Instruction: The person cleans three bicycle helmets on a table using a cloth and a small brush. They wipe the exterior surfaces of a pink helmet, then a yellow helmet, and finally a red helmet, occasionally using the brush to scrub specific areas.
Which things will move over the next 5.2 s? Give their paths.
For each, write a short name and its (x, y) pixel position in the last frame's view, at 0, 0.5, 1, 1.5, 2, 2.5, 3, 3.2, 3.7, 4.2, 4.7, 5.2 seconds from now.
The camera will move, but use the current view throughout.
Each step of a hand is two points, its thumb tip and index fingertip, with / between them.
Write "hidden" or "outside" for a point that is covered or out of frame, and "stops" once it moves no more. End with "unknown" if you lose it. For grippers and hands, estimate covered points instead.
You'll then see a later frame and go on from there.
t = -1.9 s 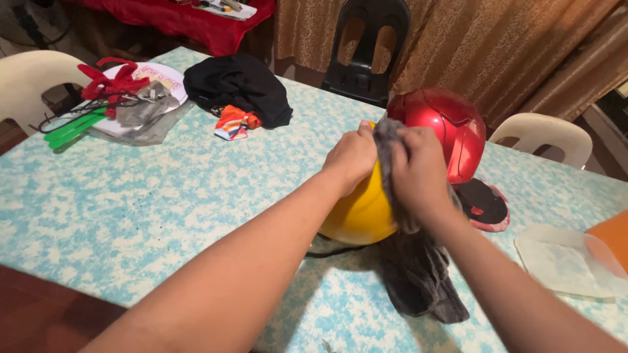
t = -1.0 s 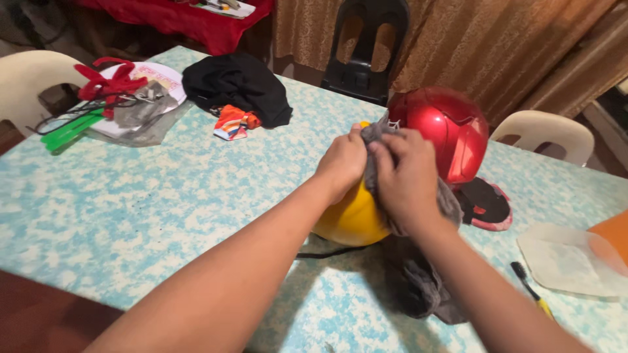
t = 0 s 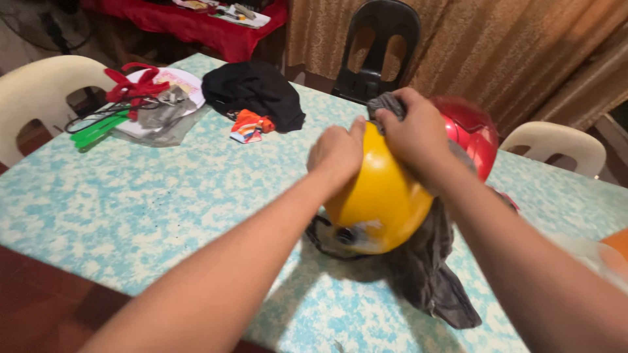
yellow helmet: (377, 192) (387, 203) (390, 201) (383, 196) (385, 202) (393, 208) (389, 202) (376, 198) (358, 189) (357, 188) (365, 187) (356, 187)
gray cloth: (432, 226) (439, 240) (439, 240) (435, 236) (437, 239) (440, 241) (441, 238) (432, 234) (406, 220) (405, 225) (426, 230) (424, 229)
left hand: (361, 118)/(350, 145) (377, 119)/(370, 147) (388, 120)/(382, 146) (368, 107)/(364, 139) (365, 122)/(365, 153) (374, 128)/(372, 157) (383, 122)/(370, 150) (375, 113)/(357, 136) (357, 108)/(335, 135) (354, 112)/(337, 137) (358, 114)/(338, 139) (334, 129)/(321, 160)
right hand: (382, 115)/(392, 106) (405, 124)/(407, 120) (416, 134)/(421, 129) (400, 123)/(404, 117) (409, 131)/(411, 125) (407, 133)/(408, 130) (412, 132)/(414, 130) (397, 134)/(401, 124) (377, 147)/(383, 131) (388, 140)/(396, 126) (402, 124)/(405, 118) (407, 143)/(401, 140)

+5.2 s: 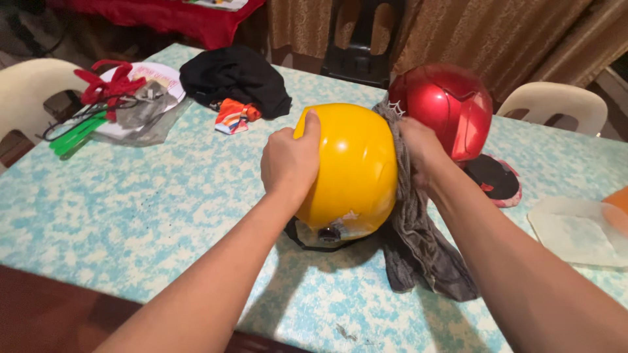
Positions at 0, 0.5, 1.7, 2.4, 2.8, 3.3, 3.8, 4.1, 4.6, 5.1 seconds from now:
yellow helmet: (343, 173) (357, 185) (332, 184) (324, 179) (321, 187) (303, 192) (310, 180) (329, 175) (325, 174) (318, 174)
gray cloth: (416, 211) (428, 211) (401, 210) (387, 213) (376, 215) (360, 217) (373, 207) (399, 212) stops
left hand: (315, 112)/(306, 146) (332, 156)/(317, 177) (288, 134)/(296, 163) (271, 132)/(290, 155) (282, 140)/(287, 167) (312, 115)/(307, 137) (308, 114)/(307, 142) (309, 119)/(309, 147) (307, 123)/(308, 152) (280, 124)/(262, 120)
right hand: (396, 122)/(389, 119) (382, 113)/(377, 114) (364, 110)/(360, 107) (359, 123)/(368, 117) (371, 139)/(378, 130) (336, 139)/(353, 133) (340, 118)/(350, 114) (355, 99)/(357, 100) (345, 94)/(353, 96) (361, 93)/(359, 93)

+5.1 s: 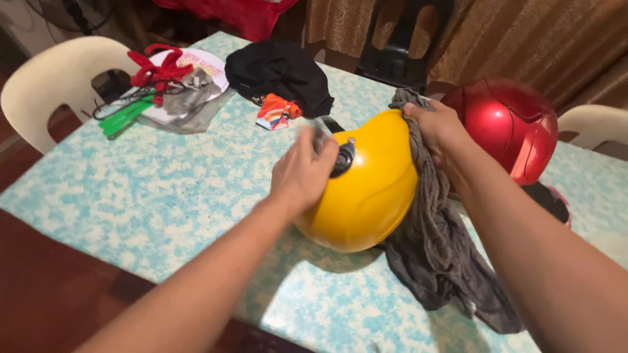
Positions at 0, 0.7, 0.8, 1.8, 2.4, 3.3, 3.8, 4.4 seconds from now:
yellow helmet: (359, 183) (339, 176) (338, 173) (339, 179) (328, 173) (330, 162) (394, 204) (522, 254)
gray cloth: (437, 226) (409, 217) (406, 212) (418, 218) (403, 212) (394, 209) (457, 259) (624, 345)
left hand: (334, 132)/(312, 124) (320, 115)/(321, 141) (312, 114)/(315, 139) (328, 124)/(314, 161) (302, 117)/(299, 154) (287, 106)/(311, 133) (357, 138)/(379, 169) (492, 175)/(492, 208)
right hand: (410, 106)/(407, 106) (380, 108)/(384, 100) (382, 103)/(391, 98) (379, 111)/(387, 106) (377, 113)/(376, 106) (403, 105)/(403, 105) (494, 213)/(514, 203) outside

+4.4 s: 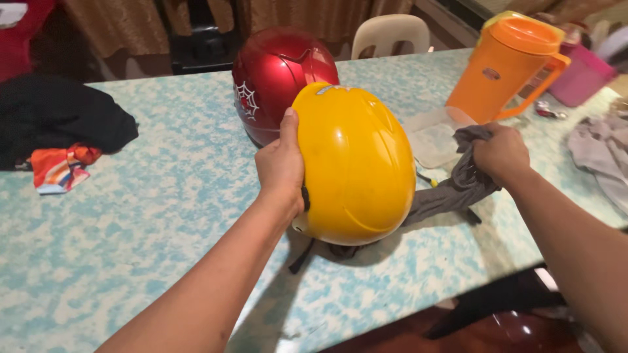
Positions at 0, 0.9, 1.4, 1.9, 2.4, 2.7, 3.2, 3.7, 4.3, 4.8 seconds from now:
yellow helmet: (351, 165) (343, 166) (286, 200) (257, 216) (249, 220) (258, 210) (281, 209) (247, 198) (240, 202) (235, 208)
gray cloth: (461, 181) (443, 154) (359, 179) (323, 177) (317, 196) (334, 204) (342, 202) (328, 189) (324, 178) (333, 193)
left hand: (289, 110)/(313, 139) (274, 128)/(291, 146) (235, 119)/(249, 140) (215, 116)/(232, 147) (206, 111)/(248, 157) (227, 110)/(252, 164) (248, 98)/(269, 153) (172, 130)/(187, 164) (150, 155)/(174, 176) (137, 190)/(158, 209)
right hand: (477, 142)/(477, 130) (450, 108)/(453, 97) (283, 133)/(286, 122) (249, 136)/(260, 125) (261, 132)/(275, 125) (283, 127)/(295, 126) (280, 121)/(287, 115) (244, 123)/(249, 116) (236, 150)/(240, 136) (255, 165)/(253, 157)

